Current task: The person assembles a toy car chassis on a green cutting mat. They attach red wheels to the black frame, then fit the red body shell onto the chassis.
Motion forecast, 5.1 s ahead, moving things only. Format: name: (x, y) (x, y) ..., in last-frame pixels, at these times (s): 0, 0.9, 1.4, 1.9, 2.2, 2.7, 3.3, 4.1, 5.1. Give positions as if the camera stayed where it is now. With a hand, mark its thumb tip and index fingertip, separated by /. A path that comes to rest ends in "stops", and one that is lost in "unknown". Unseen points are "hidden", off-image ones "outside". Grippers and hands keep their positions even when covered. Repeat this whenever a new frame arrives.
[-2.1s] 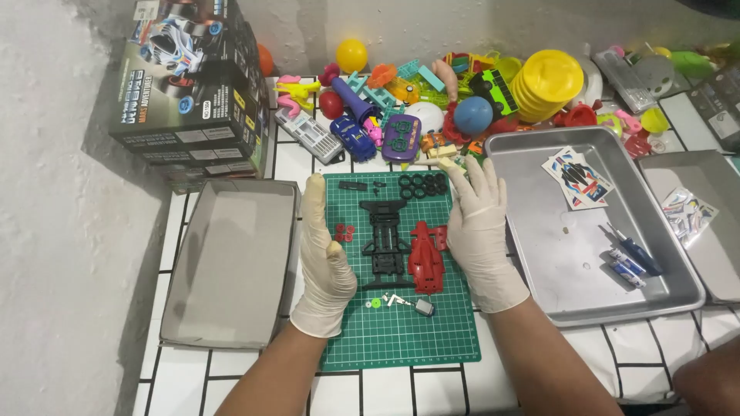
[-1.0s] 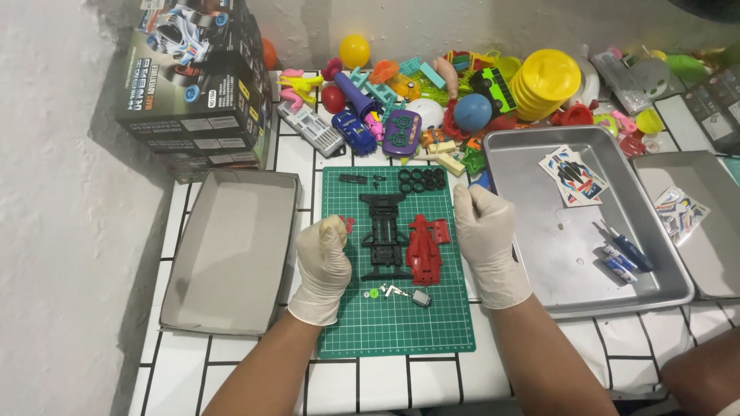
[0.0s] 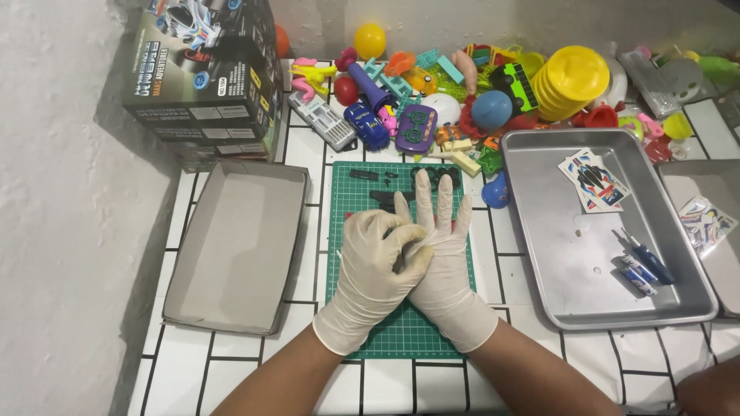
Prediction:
left hand: (432, 243)/(422, 233) (430, 241)/(441, 254) (426, 263)/(432, 254) (453, 267)/(455, 260) (455, 284)/(460, 283) (453, 280)/(450, 286) (461, 280)/(460, 268) (462, 279)/(460, 271) (466, 298)/(465, 301)
right hand: (407, 240)/(393, 195) (418, 233)/(388, 192) (409, 213)/(442, 177) (470, 272)/(503, 203) (543, 236)/(501, 159) (523, 230)/(479, 170) (537, 221)/(483, 160) (521, 210)/(482, 162) (487, 197)/(507, 164)

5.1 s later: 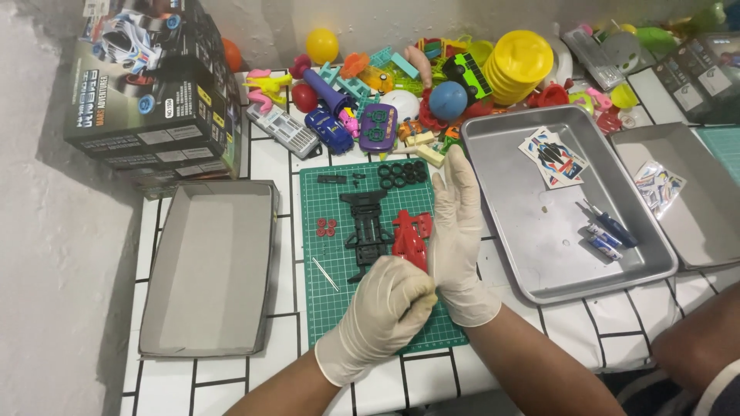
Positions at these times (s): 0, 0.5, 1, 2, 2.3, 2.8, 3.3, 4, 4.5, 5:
left hand: (430, 289)/(430, 291) (440, 284)/(424, 283) (439, 301)/(432, 303) (435, 287)/(426, 290) (432, 287)/(424, 283) (367, 286)/(339, 195) (358, 302)/(310, 201) (319, 263)/(306, 191) (311, 250)/(310, 193) (311, 244)/(324, 199)
right hand: (440, 187)/(456, 153) (427, 206)/(459, 163) (427, 200)/(466, 159) (409, 217)/(475, 159) (444, 184)/(502, 147) (475, 174)/(483, 141) (451, 176)/(442, 173) (472, 173)/(474, 205) (451, 179)/(438, 188) (430, 193)/(421, 179)

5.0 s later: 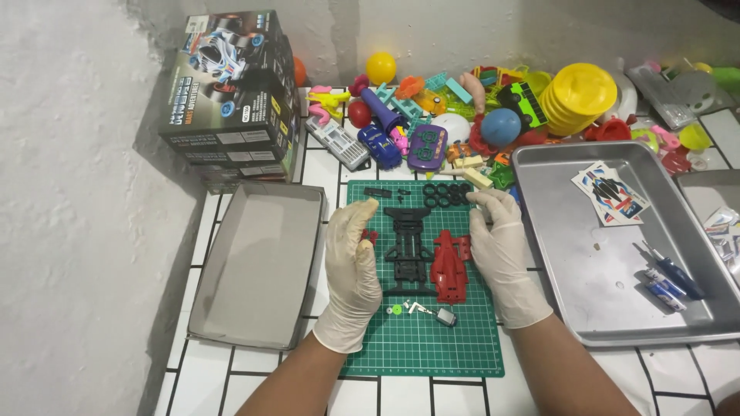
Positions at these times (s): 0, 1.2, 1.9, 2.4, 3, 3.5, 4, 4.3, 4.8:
left hand: (361, 244)/(375, 204) (356, 227)/(373, 204) (355, 232)/(373, 207) (398, 248)/(404, 234) (414, 315)/(407, 306) (426, 308)/(419, 306) (427, 307)/(417, 304) (426, 308)/(417, 304) (424, 313)/(419, 305)
right hand: (475, 213)/(467, 198) (476, 214)/(474, 206) (480, 209)/(486, 211) (478, 207)/(479, 203) stops

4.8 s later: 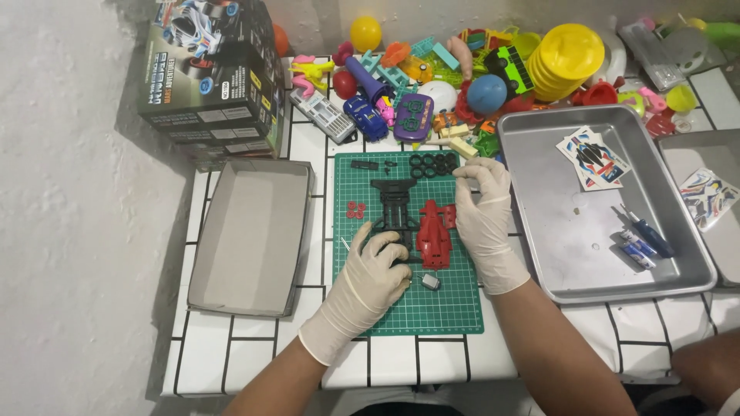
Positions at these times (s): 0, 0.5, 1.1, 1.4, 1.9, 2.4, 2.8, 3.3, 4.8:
left hand: (410, 281)/(404, 274) (406, 250)/(399, 247) (405, 208)/(400, 194) (401, 211)/(397, 199) (385, 205)/(376, 184) (388, 216)/(378, 192) (387, 215)/(380, 191) stops
right hand: (460, 180)/(455, 177) (447, 186)/(439, 181) (405, 213)/(408, 211) (406, 211)/(407, 211) (407, 200)/(408, 200) (399, 199)/(402, 199) (398, 198)/(401, 199) (401, 197)/(403, 200) (401, 196)/(398, 191)

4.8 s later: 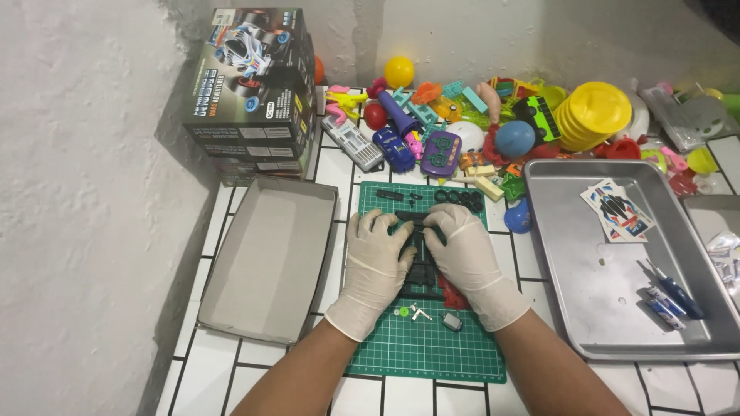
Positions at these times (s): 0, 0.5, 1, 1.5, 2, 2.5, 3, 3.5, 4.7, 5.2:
small black plastic clip: (413, 202) (413, 202) (423, 207) (434, 213) (447, 221) (448, 219) hidden hidden hidden hidden
left hand: (413, 246)/(411, 225) (406, 233)/(403, 218) (410, 202)/(408, 195) (422, 198)/(419, 193) (447, 221)/(447, 210) (415, 238)/(404, 216) (415, 244)/(395, 237) (416, 228)/(406, 231) (420, 230)/(414, 221) (422, 233)/(415, 222)
right hand: (428, 230)/(425, 224) (467, 211)/(467, 222) (474, 209)/(472, 224) (459, 217)/(462, 218) (448, 227)/(450, 221) (452, 222)/(451, 216) (437, 231)/(434, 227) (443, 228)/(438, 224) (446, 224)/(441, 218) (445, 225)/(440, 217)

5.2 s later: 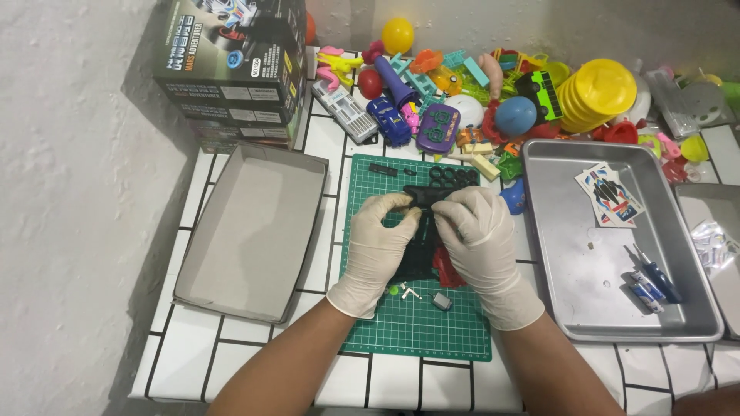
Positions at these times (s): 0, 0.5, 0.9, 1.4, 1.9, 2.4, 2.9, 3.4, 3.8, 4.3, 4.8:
flat black plastic bar: (383, 169) (383, 169) (383, 169) (383, 169) (383, 169) (383, 169) (383, 169) (383, 169) (383, 169) (408, 176) (441, 186)
left hand: (418, 210)/(412, 199) (419, 210)/(414, 201) (416, 208)/(410, 199) (417, 209)/(408, 199) (414, 207)/(407, 201) (405, 206)/(399, 199) (409, 222)/(409, 206) (410, 224)/(410, 206) (389, 193)/(390, 177) (392, 177)/(389, 168) (446, 186)/(445, 176)
right hand: (442, 203)/(438, 195) (438, 214)/(432, 211) (437, 216)/(439, 194) (431, 214)/(433, 182) (428, 212)/(430, 183) (422, 210)/(422, 182) (420, 213)/(418, 189) (431, 207)/(432, 185) (449, 200)/(451, 203) (446, 207)/(443, 197) (436, 212)/(452, 182)

